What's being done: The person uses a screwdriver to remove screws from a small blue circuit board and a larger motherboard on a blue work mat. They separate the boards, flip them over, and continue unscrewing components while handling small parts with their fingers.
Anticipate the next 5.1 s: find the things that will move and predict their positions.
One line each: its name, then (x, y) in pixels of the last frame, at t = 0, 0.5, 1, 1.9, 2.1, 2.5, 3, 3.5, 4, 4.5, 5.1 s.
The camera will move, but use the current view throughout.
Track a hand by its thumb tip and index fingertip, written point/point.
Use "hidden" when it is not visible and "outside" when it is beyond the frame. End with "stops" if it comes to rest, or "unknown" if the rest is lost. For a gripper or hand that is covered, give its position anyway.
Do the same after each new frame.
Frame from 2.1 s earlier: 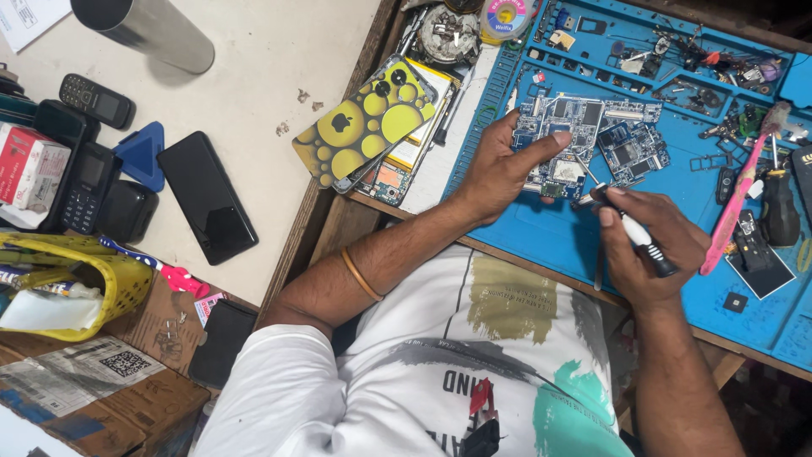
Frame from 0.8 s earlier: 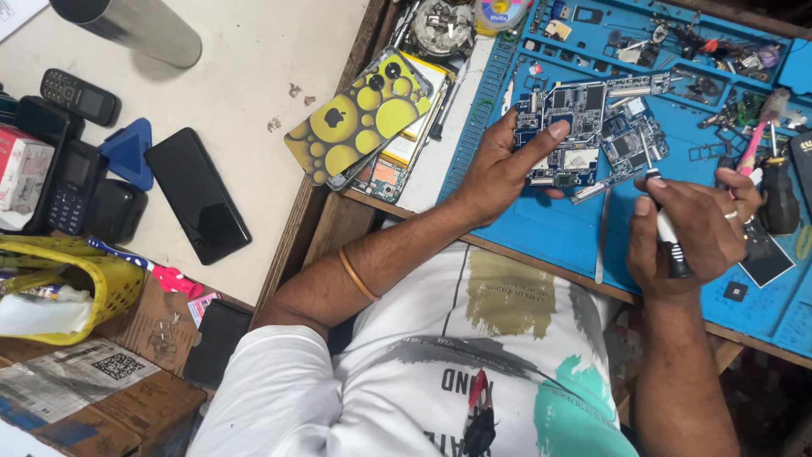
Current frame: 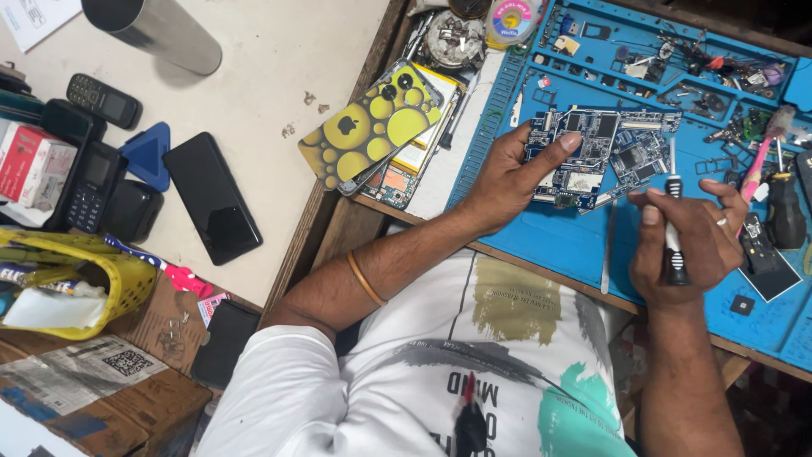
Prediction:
larger blue L-shaped motherboard: (574, 152) (577, 145) (578, 142) (561, 123) (548, 104) (505, 64) (540, 86) (568, 116) (561, 116) (567, 129) (597, 156)
smaller blue circuit board: (639, 159) (639, 159) (639, 159) (639, 159) (639, 159) (628, 152) (671, 158) (699, 143) (728, 162) stops
black and white precision screwdriver: (674, 222) (690, 220) (700, 231) (716, 252) (630, 232) (656, 205) (687, 216) (616, 177) (651, 181) (684, 192) (669, 201)
left hand: (570, 143)/(581, 141) (572, 147)/(579, 136) (569, 160)/(577, 138) (554, 122)/(562, 112) (530, 103)/(545, 93) (475, 63)/(499, 51) (524, 87)/(538, 80) (559, 124)/(566, 112) (558, 122)/(560, 113) (578, 137)/(576, 98) (605, 198)/(610, 181)
right hand: (653, 200)/(647, 198) (679, 200)/(673, 196) (761, 216)/(768, 215) (664, 227)/(689, 225) (584, 230)/(615, 219) (611, 206)/(634, 193) (640, 209)/(670, 201) (610, 195)/(608, 169) (630, 186)/(634, 171) (639, 191)/(653, 174) (626, 201)/(640, 183)

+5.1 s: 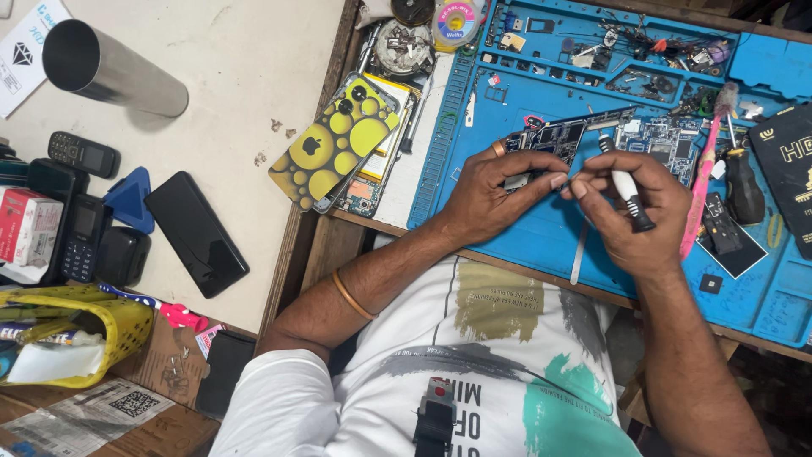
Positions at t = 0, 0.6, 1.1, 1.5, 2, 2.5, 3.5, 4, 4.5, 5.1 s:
larger blue L-shaped motherboard: (546, 146) (546, 156) (524, 140) (527, 150) (542, 171) (549, 138) (560, 134) (587, 116) (577, 124) (554, 140)
black and white precision screwdriver: (622, 180) (635, 187) (660, 179) (681, 175) (670, 177) (676, 172) (633, 195) (649, 188) (639, 190) (617, 202)
left hand: (559, 186)/(562, 168) (561, 194)/(563, 175) (539, 160)/(545, 139) (536, 158)/(504, 70) (547, 178)/(530, 88) (512, 129)/(531, 90) (488, 108)/(536, 103) (516, 136)/(534, 107) (516, 135)/(527, 103) (502, 120)/(508, 117)
right hand: (581, 186)/(593, 166) (588, 177)/(608, 172) (612, 174)/(633, 172) (633, 167)/(660, 147) (613, 171)/(645, 149) (610, 169)/(650, 143) (593, 178)/(601, 202) (613, 167)/(612, 187) (601, 174)/(604, 197) (582, 192)/(589, 210)

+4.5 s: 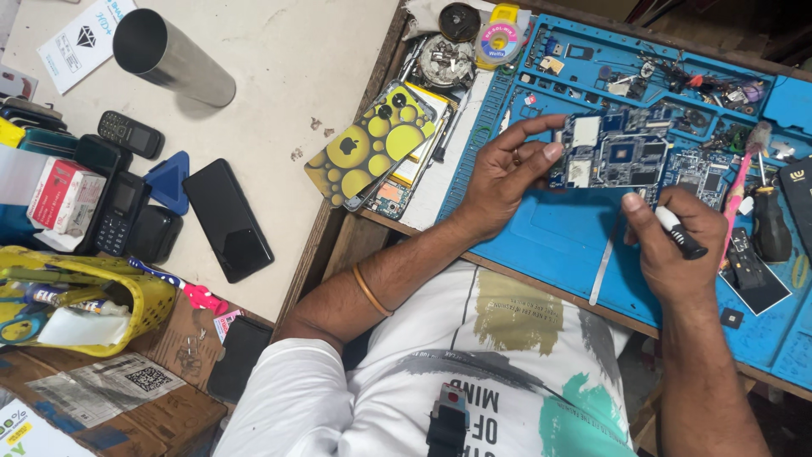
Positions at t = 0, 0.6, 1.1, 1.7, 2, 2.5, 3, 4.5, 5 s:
larger blue L-shaped motherboard: (612, 150) (587, 163) (607, 187) (550, 162) (537, 155) (533, 158) (545, 152) (584, 208) (584, 209)
black and white precision screwdriver: (667, 218) (644, 228) (667, 236) (634, 255) (660, 248) (660, 247) (661, 240) (703, 302) (684, 303)
left hand: (552, 154)/(564, 127) (540, 139)/(545, 138) (572, 185)/(580, 139) (503, 186)/(572, 109) (474, 109)/(588, 134) (484, 105)/(587, 138) (506, 120)/(582, 114) (595, 268)/(610, 193) (597, 266)/(611, 192)
right hand: (630, 200)/(632, 223) (610, 216)/(615, 234) (628, 221)/(636, 212) (570, 268)/(605, 234) (647, 255)/(652, 217) (645, 235)/(641, 216) (649, 238)/(670, 217) (667, 282)/(681, 271) (644, 272)/(665, 270)

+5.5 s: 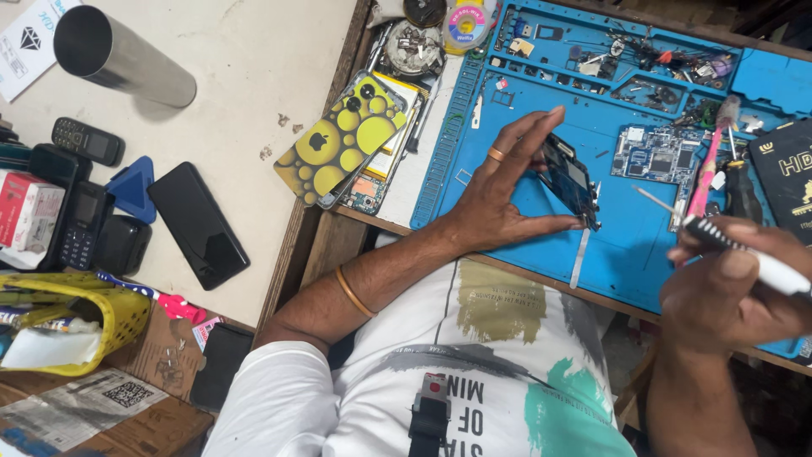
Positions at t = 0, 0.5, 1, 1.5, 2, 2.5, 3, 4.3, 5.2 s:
larger blue L-shaped motherboard: (568, 180) (565, 170) (569, 174) (564, 176) (594, 174) (581, 180) (582, 174) (602, 174) (595, 162)
black and white precision screwdriver: (755, 260) (700, 234) (618, 236) (604, 241) (661, 223) (639, 239) (650, 227) (707, 184) (669, 248)
left hand: (577, 238)/(558, 119) (574, 231)/(548, 108) (574, 233)/(551, 110) (572, 237)/(556, 114) (571, 219)/(561, 146) (559, 206)/(561, 153) (558, 201)/(556, 139) (564, 224)/(570, 139) (555, 207)/(555, 121)
right hand: (731, 263)/(738, 232) (675, 223)/(687, 204) (586, 225)/(611, 207) (576, 225)/(596, 216) (628, 206)/(648, 198) (609, 216)/(621, 216) (605, 226)/(632, 210) (660, 187)/(697, 168) (616, 213)/(633, 197)

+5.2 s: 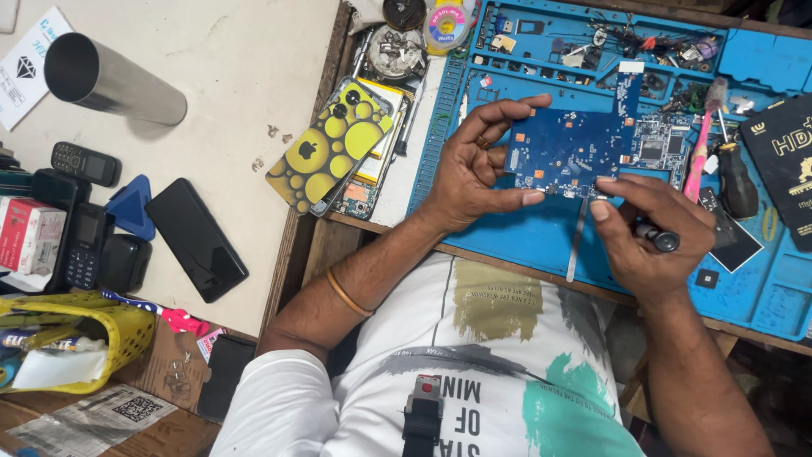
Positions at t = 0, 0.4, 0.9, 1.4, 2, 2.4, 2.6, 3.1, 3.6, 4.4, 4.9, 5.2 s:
larger blue L-shaped motherboard: (568, 152) (570, 155) (571, 157) (572, 158) (584, 151) (582, 152) (583, 152) (521, 171) (483, 154) (509, 166) (501, 153) (511, 164)
black and white precision screwdriver: (647, 231) (653, 238) (652, 240) (653, 237) (671, 214) (673, 215) (672, 220) (533, 259) (647, 236) (559, 226) (529, 243) (549, 214)
left hand: (532, 198)/(526, 115) (533, 203)/(529, 118) (535, 203)/(530, 98) (537, 205)/(532, 97) (546, 205)/(528, 100) (544, 212)/(531, 102) (545, 203)/(534, 100) (490, 209)/(544, 104) (399, 109)/(530, 104) (431, 112)/(552, 119) (427, 106)/(554, 106) (433, 114)/(561, 119)
right hand: (594, 200)/(609, 184) (603, 202)/(615, 189) (605, 207)/(613, 190) (605, 208)/(612, 195) (627, 176)/(649, 160) (629, 175)/(626, 169) (632, 176)/(655, 152) (512, 235)/(521, 215) (729, 235)/(639, 216) (547, 226)/(548, 209) (524, 249)/(524, 234) (542, 225)/(546, 208)

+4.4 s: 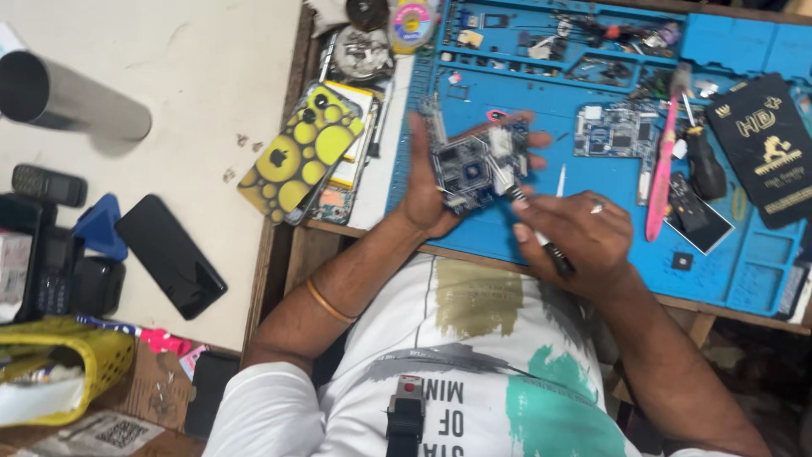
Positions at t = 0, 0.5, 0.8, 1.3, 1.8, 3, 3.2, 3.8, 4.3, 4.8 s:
larger blue L-shaped motherboard: (480, 165) (471, 152) (481, 163) (497, 181) (496, 128) stops
smaller blue circuit board: (617, 132) (617, 132) (617, 132) (617, 132) (618, 131) (558, 176) (530, 170) (499, 143) (499, 124) (514, 135)
black and white precision screwdriver: (533, 222) (505, 241) (522, 211) (645, 143) (677, 106) (643, 147) (631, 153) (587, 195) (568, 211) (592, 190)
left hand: (397, 115)/(520, 115) (393, 109)/(520, 103) (399, 117)/(528, 115) (436, 118)/(525, 127) (462, 118)/(452, 68) (535, 193)/(534, 115) (521, 174)/(526, 134) (492, 142)/(500, 111) (482, 133)/(476, 119) (500, 143)/(486, 132)
right hand: (521, 223)/(521, 207) (501, 247)/(498, 233) (517, 222)/(518, 205) (622, 159)/(621, 141) (613, 177)/(667, 123) (600, 172)/(633, 128) (598, 167)/(618, 134) (578, 195)/(584, 175) (556, 205)/(558, 192) (580, 194)/(585, 179)

